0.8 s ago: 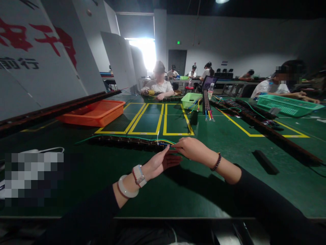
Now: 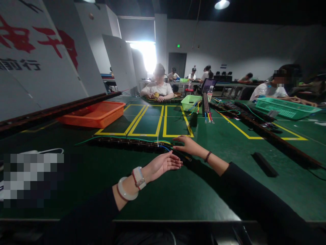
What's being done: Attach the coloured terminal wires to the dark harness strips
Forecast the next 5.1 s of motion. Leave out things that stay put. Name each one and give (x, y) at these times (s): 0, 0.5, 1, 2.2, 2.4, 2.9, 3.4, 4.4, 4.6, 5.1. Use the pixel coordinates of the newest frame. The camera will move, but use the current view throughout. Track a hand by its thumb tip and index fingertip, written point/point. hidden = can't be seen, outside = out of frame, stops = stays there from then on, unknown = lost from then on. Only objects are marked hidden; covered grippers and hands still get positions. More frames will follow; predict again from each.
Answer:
left hand: (172, 151)/(179, 159) (172, 152)/(179, 159) (170, 149)/(177, 155) (171, 151)/(176, 154) (171, 151)/(175, 154) (171, 151)/(176, 153) (170, 151)/(175, 152) (170, 150)/(175, 154) (170, 150)/(175, 154) (169, 149)/(173, 154)
right hand: (174, 148)/(172, 141) (173, 153)/(176, 154) (171, 153)/(174, 154) (178, 146)/(177, 146) (177, 148)/(176, 149) (177, 157)/(177, 154) (177, 147)/(176, 148) (178, 158)/(180, 159) (178, 156)/(179, 158) (178, 149)/(181, 150)

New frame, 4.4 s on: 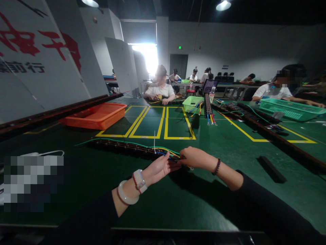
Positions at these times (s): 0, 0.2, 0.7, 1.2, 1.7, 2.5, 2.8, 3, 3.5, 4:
left hand: (172, 153)/(177, 157) (172, 153)/(177, 157) (171, 152)/(174, 158) (173, 153)/(178, 158) (188, 194)/(183, 195) (184, 176)/(182, 183) (178, 157)/(181, 167) (173, 152)/(179, 159) (169, 153)/(171, 155) (170, 153)/(174, 156)
right hand: (180, 162)/(182, 163) (180, 160)/(181, 161) (180, 152)/(183, 153) (178, 156)/(175, 155) (179, 159)/(174, 158) (171, 159)/(173, 153) (174, 155)/(175, 156) (174, 153)/(175, 156) (172, 160)/(170, 158) (177, 163)/(175, 161)

